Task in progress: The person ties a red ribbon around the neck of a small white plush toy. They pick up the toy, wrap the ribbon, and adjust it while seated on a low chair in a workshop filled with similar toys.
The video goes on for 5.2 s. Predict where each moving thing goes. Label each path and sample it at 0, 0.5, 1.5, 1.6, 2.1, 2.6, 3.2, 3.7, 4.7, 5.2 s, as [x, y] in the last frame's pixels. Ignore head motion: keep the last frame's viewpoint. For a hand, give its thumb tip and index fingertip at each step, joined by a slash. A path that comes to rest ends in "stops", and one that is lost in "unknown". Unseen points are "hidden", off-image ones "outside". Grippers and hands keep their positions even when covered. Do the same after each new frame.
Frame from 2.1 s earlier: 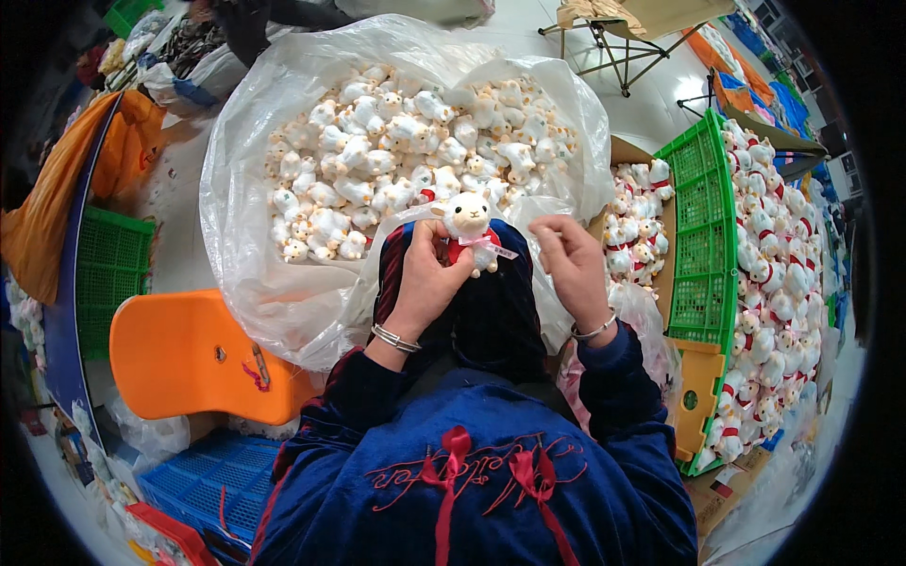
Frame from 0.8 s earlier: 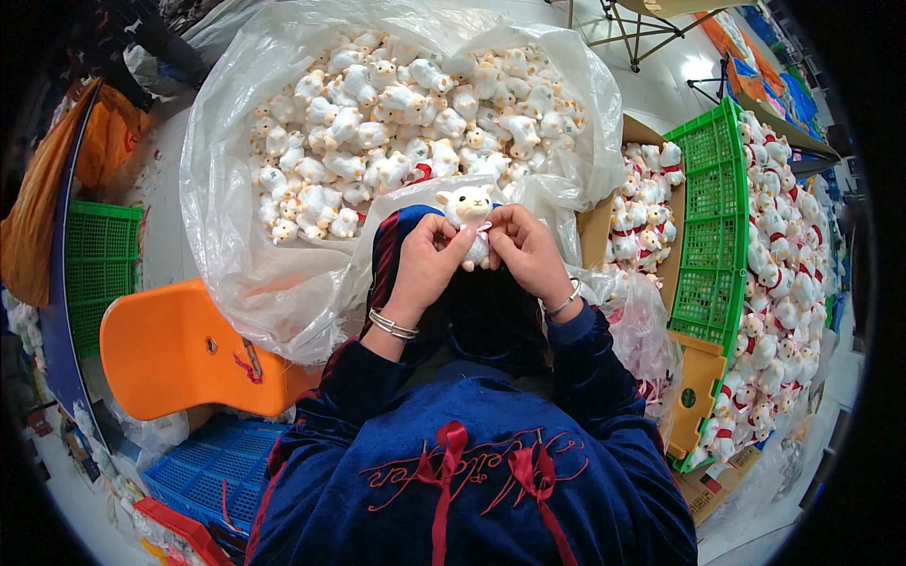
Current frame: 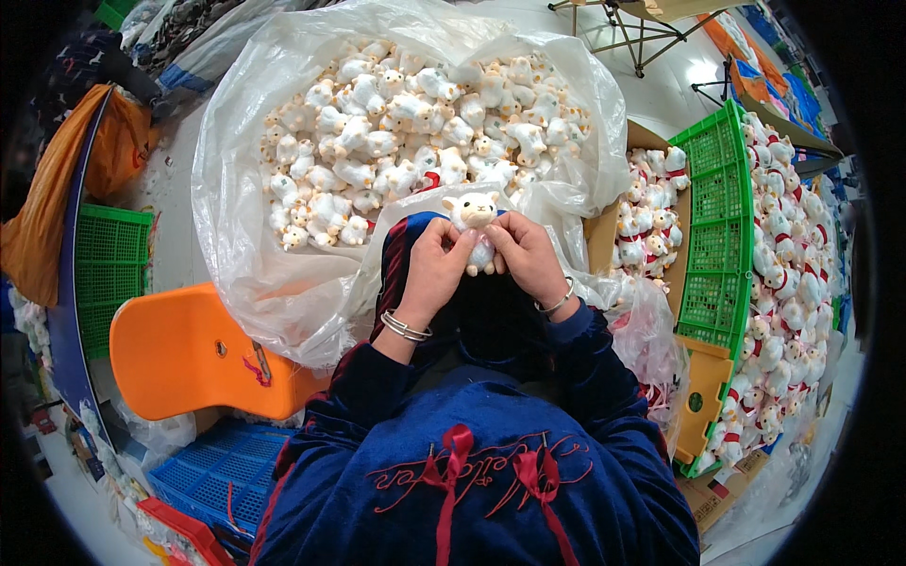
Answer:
small white plush toy with red and pink ribbon: [476, 228] [474, 226] [462, 223] [463, 224] [469, 227] [491, 226] [471, 251] stops
left hand: [470, 232]/[459, 244] [464, 230]/[459, 243] [446, 229]/[451, 237] [443, 226]/[450, 237] [460, 229]/[447, 234] [483, 235]/[471, 241] [461, 261]/[463, 266] [463, 258]/[466, 265] [463, 262]/[462, 268] [475, 259]/[463, 269]
right hand: [490, 229]/[488, 241] [488, 230]/[486, 235] [486, 226]/[481, 227] [486, 225]/[481, 230] [478, 226]/[482, 236] [498, 232]/[504, 242] [486, 251]/[489, 260] [489, 248]/[487, 261] [501, 247]/[499, 260] [497, 252]/[490, 254]

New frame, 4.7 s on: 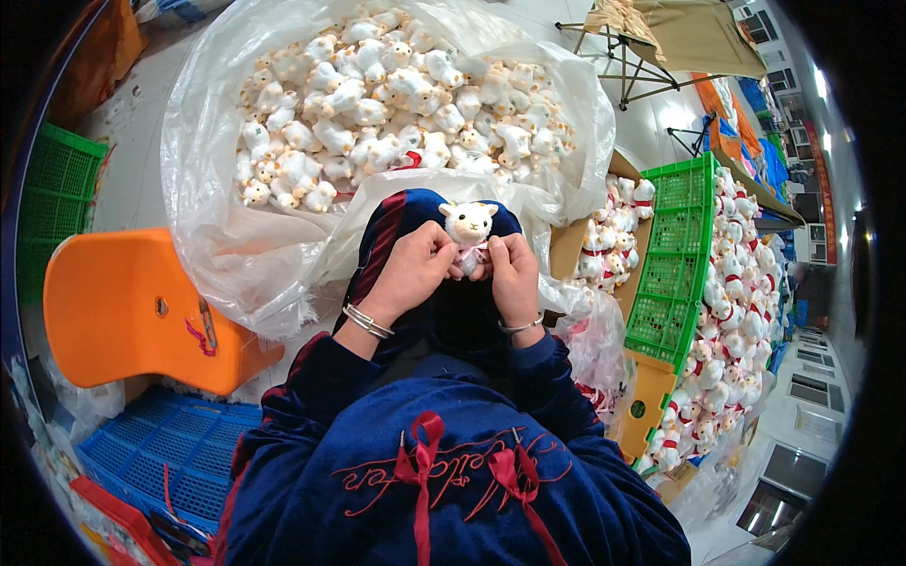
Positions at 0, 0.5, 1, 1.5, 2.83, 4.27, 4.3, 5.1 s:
left hand: [455, 246]/[452, 252] [469, 245]/[452, 253] [470, 245]/[449, 248] [471, 244]/[449, 247] [459, 243]/[441, 250] [459, 261]/[445, 231] stops
right hand: [494, 238]/[488, 250] [490, 242]/[480, 243] [482, 243]/[477, 242] [483, 241]/[480, 243] [468, 240]/[469, 241] [478, 256]/[485, 244] [479, 254]/[484, 245] [491, 239]/[487, 242]

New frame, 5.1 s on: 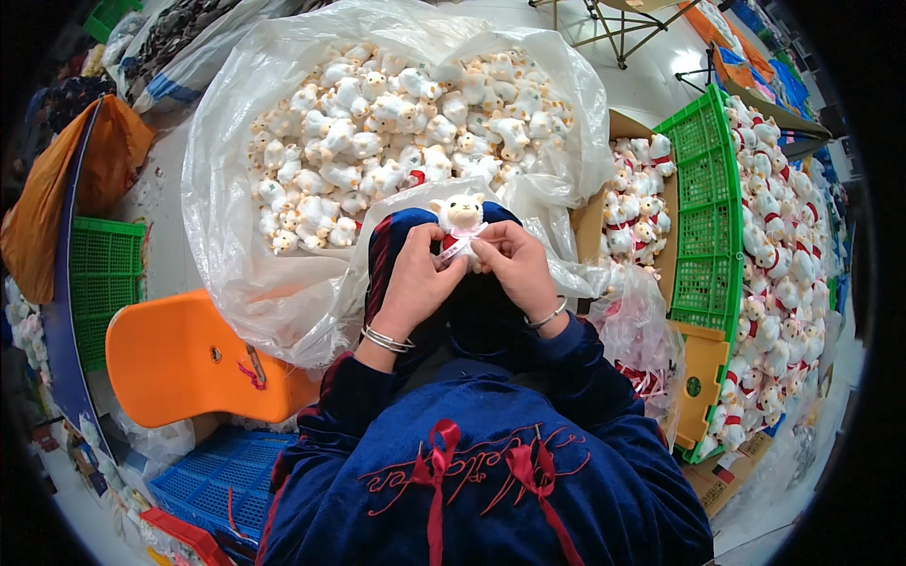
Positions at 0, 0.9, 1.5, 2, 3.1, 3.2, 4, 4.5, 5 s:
small white plush toy with red and pink ribbon: [463, 228] [460, 228] [460, 242] [645, 239] hidden hidden hidden hidden hidden
left hand: [460, 253]/[440, 239] [469, 236]/[441, 218] [460, 263]/[456, 227] [493, 269]/[486, 273] unknown
right hand: [479, 240]/[479, 244] [491, 247]/[487, 252] [459, 258]/[466, 235] [633, 245]/[651, 231] [494, 274]/[499, 264] [494, 274]/[498, 265] [488, 262]/[496, 262] [485, 263]/[489, 261] [484, 196]/[477, 190]

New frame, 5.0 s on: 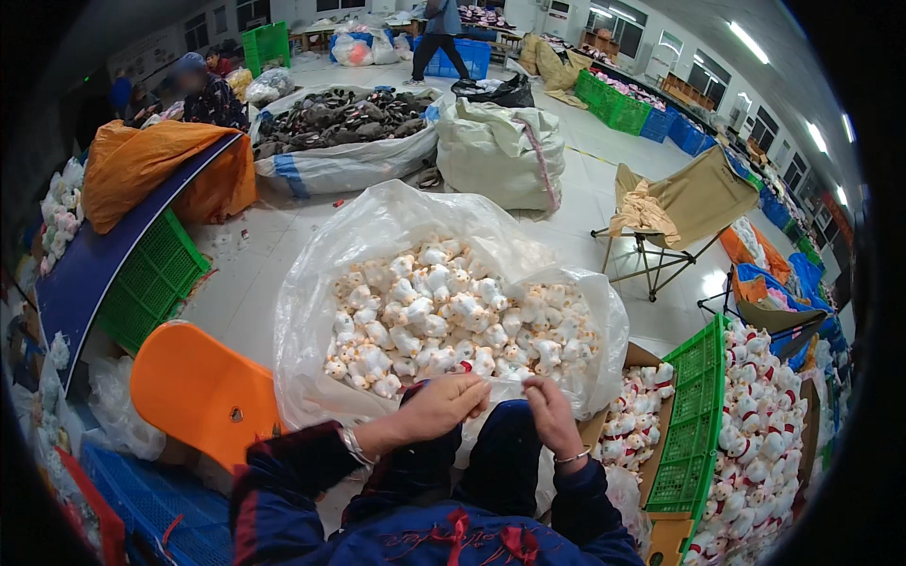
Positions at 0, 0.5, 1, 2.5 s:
left hand: [492, 386]/[482, 413] [487, 400]/[514, 392] [438, 368]/[472, 362] [164, 512]/[155, 512]
right hand: [531, 393]/[526, 388] [473, 395]/[474, 352] [411, 434]/[432, 382] [469, 378]/[471, 381]

